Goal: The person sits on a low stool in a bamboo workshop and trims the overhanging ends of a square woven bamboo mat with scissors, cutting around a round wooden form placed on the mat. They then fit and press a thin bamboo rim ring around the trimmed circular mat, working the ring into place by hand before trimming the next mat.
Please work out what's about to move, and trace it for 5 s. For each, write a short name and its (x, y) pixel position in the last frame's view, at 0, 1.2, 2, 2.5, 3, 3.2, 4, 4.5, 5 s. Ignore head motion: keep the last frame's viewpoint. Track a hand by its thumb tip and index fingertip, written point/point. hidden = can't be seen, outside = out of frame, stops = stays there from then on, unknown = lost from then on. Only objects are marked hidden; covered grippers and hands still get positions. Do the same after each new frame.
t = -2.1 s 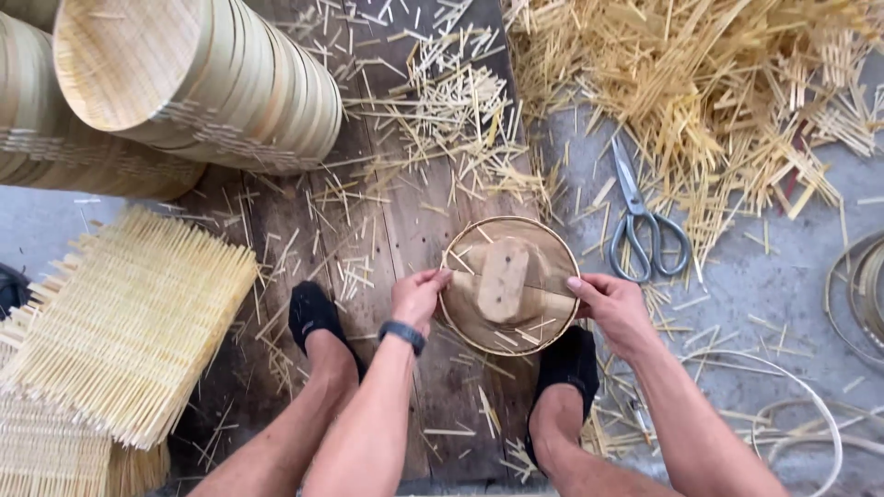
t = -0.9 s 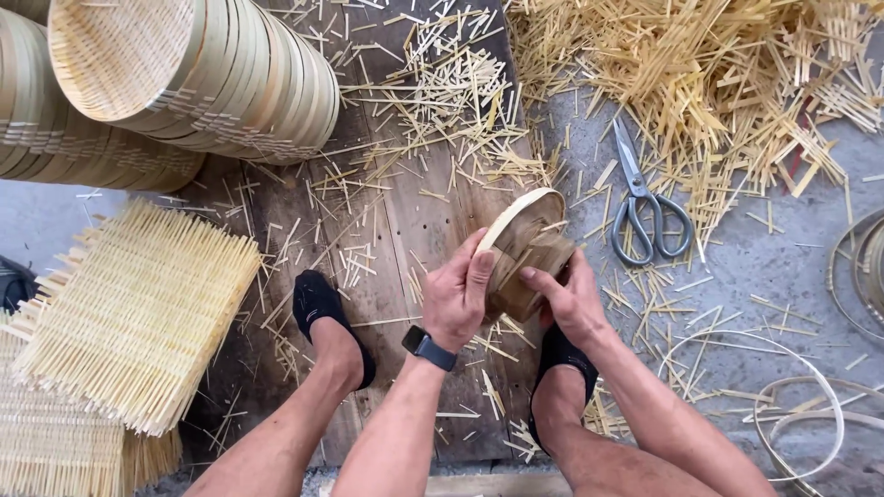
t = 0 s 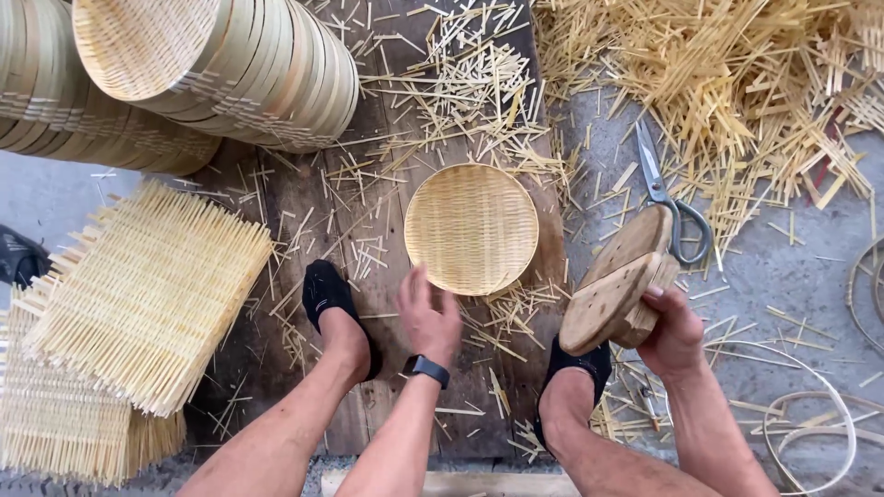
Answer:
round wooden form with handle: (619, 280) (471, 331) (355, 391) (355, 391) (355, 391) (355, 391) hidden hidden hidden
round woven bamboo tray: (471, 229) (60, 2) (34, 69) stops
woven bamboo mat: (152, 294) (152, 294) (152, 294) (179, 273) (91, 221) (370, 229) (494, 235) (465, 242) (472, 216)
left hand: (446, 287)/(430, 262) (161, 89)/(171, 67) (240, 281)/(235, 260) (246, 285)/(241, 273) (95, 295)/(100, 292) (375, 298)/(384, 274) (430, 251)/(423, 239) (409, 260)/(398, 247) (471, 291)/(495, 234)
right hand: (656, 288)/(627, 269) (594, 302)/(582, 307) unknown

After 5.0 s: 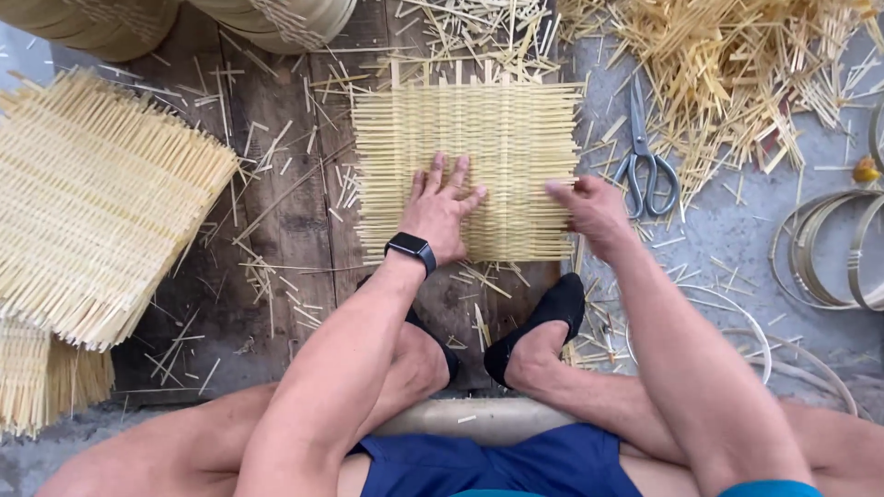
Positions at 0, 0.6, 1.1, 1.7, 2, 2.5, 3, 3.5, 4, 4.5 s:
woven bamboo mat: (467, 171) (461, 171) (467, 161) (453, 215) stops
thin bamboo rim ring: (700, 342) (700, 342) (734, 325) (633, 247) (569, 314) (472, 235) (469, 299) (465, 248) (447, 213) (447, 224)
left hand: (455, 248)/(482, 193) (465, 259)/(491, 191) (469, 257)/(494, 191) (464, 159)/(498, 178) (437, 194)/(462, 209) (355, 185)/(390, 190) (406, 177)/(402, 215) (374, 181)/(397, 199) (360, 180)/(373, 180) (377, 204)/(375, 193)
right hand: (558, 188)/(557, 195) (644, 319)/(654, 333) (670, 302)/(683, 301) (737, 187)/(699, 218) (663, 191)/(617, 210) (564, 283)/(571, 232) (573, 192)/(577, 232) (569, 171)/(541, 193) (523, 192)/(529, 178) (517, 202)/(525, 189)

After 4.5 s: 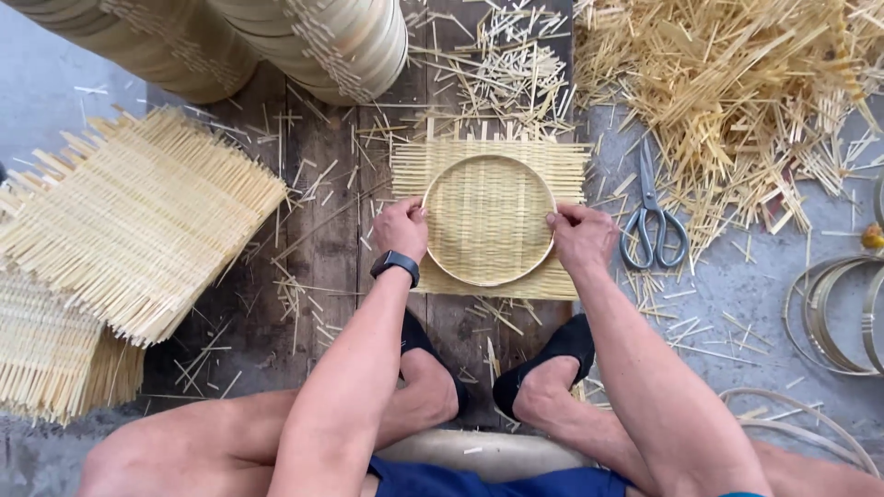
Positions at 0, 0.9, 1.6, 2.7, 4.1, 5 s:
woven bamboo mat: (489, 218) (489, 218) (518, 179) (510, 193) (507, 211) (555, 134)
thin bamboo rim ring: (489, 220) (498, 215) (517, 205) (508, 210) (504, 227) (544, 156)
left hand: (421, 206)/(419, 197) (432, 207)/(427, 204) (513, 146)/(511, 139) (506, 149)/(505, 145) (498, 165)/(489, 180) (548, 135)/(530, 130)
right hand: (552, 213)/(560, 201) (563, 216)/(566, 206) (487, 271)/(483, 211) (504, 283)/(508, 273) (526, 169)/(525, 180) (807, 250)/(792, 258)

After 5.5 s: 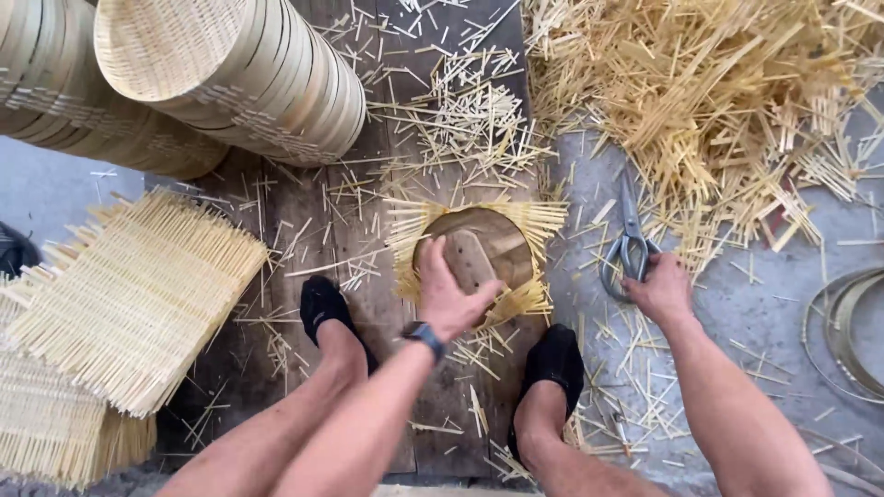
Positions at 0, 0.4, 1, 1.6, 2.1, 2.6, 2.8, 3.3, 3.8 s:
round wooden form with handle: (477, 254) (498, 237) (501, 257) (500, 279) (493, 274) (491, 267) (494, 270) (494, 273) (488, 268)
woven bamboo mat: (477, 257) (495, 239) (497, 258) (495, 272) (485, 271) stops
thin bamboo rim ring: (477, 260) (493, 242) (494, 259) (493, 274) (485, 274) stops
large metal scissors: (631, 235) (630, 267) (587, 244) (564, 241) (571, 239) (573, 239) (579, 236) (561, 234) (570, 241)
left hand: (486, 290)/(445, 245) (494, 263)/(493, 207) (500, 284)/(493, 222) (486, 296)/(506, 236) (469, 304)/(514, 257) (502, 299)/(508, 252) (500, 303)/(513, 264) (479, 317)/(511, 290) (492, 297)/(466, 237)
right hand: (626, 282)/(651, 261) (619, 291)/(646, 296) (613, 268)/(630, 260) (582, 259)/(607, 251) (599, 253)/(609, 252) (604, 253)/(619, 253) (579, 256)/(612, 240) (586, 258)/(604, 244) (598, 266)/(606, 256)

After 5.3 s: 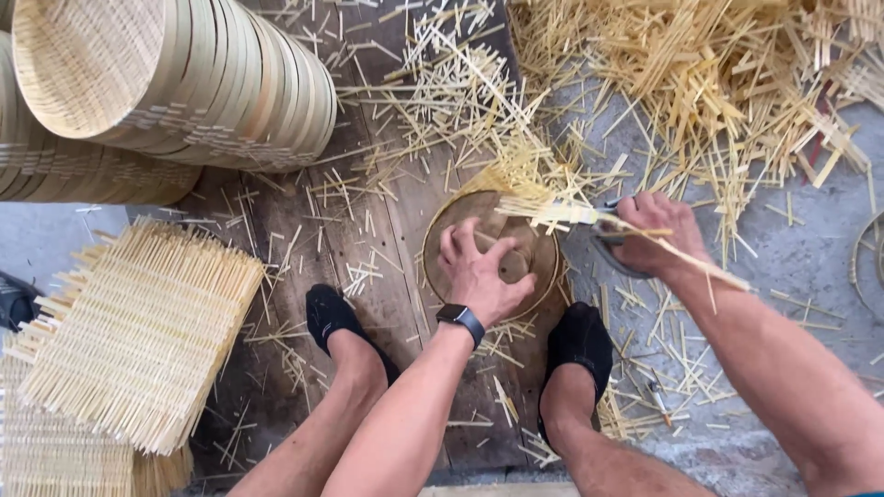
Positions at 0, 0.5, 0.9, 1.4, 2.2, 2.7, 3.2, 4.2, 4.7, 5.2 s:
round wooden form with handle: (493, 255) (496, 253) (502, 252) (503, 256) (507, 264) (519, 276) (519, 282) (508, 250) (519, 266) (526, 271)
woven bamboo mat: (493, 253) (496, 253) (502, 252) (503, 256) (507, 264) (519, 276) (519, 283) (508, 250) (508, 263) (512, 271)
thin bamboo rim ring: (493, 255) (496, 253) (502, 252) (503, 256) (507, 264) (519, 276) (519, 283) (508, 250) (508, 263) (512, 271)
large metal scissors: (587, 215) (585, 219) (599, 220) (596, 221) (647, 207) stops
left hand: (529, 284)/(513, 248) (512, 299)/(521, 266) (529, 276)/(514, 215) (511, 279)/(530, 222) (478, 190)/(469, 196) (516, 206)/(504, 211) (465, 253)/(457, 251) (457, 278)/(463, 273) (468, 256)/(469, 237) (473, 233)/(481, 246)
right hand: (607, 226)/(629, 213) (606, 230)/(626, 219) (621, 230)/(635, 219) (621, 240)/(633, 225) (625, 250)/(655, 229) (561, 241)/(568, 240) (578, 287)/(574, 289) (560, 281)/(577, 252) (527, 308)/(522, 259) (538, 312)/(532, 257)

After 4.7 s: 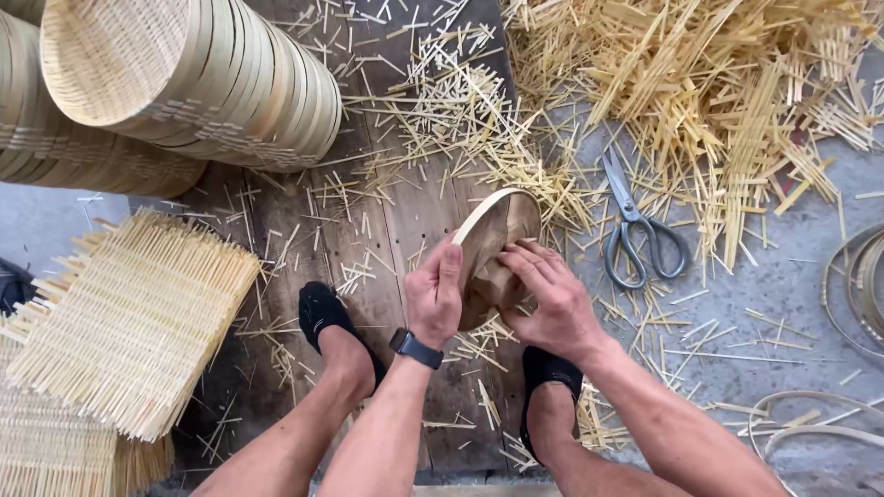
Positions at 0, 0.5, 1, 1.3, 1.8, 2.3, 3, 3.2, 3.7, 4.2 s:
round wooden form with handle: (500, 260) (507, 265) (622, 206) (631, 239) (626, 243) (629, 245) (521, 258) (463, 260) (449, 256) (449, 256)
woven bamboo mat: (490, 255) (493, 266) (451, 265) (446, 254) (307, 67) (57, 36) (47, 66) stops
thin bamboo rim ring: (490, 255) (493, 266) (451, 265) (446, 254) (307, 67) (57, 36) (47, 66) stops
woven bamboo mat: (135, 324) (135, 324) (135, 324) (135, 324) (135, 324) (135, 324) (135, 324) (135, 324) (131, 325) (152, 258)
left hand: (452, 249)/(454, 232) (458, 228)/(465, 243) (390, 234)/(397, 250) (500, 295)/(476, 256) (302, 188)/(327, 160) (107, 114)/(116, 91) (423, 241)/(420, 226) (411, 254)/(406, 236) (210, 336)/(161, 314) (172, 301)/(178, 298)
right hand: (506, 303)/(503, 254) (517, 307)/(513, 252) (617, 236)/(657, 189) (610, 259)/(630, 211) (609, 262)/(631, 213) (611, 265)/(635, 216) (583, 250)/(560, 224) (533, 251)/(516, 243) (542, 267)/(533, 264) (546, 248)/(533, 250)

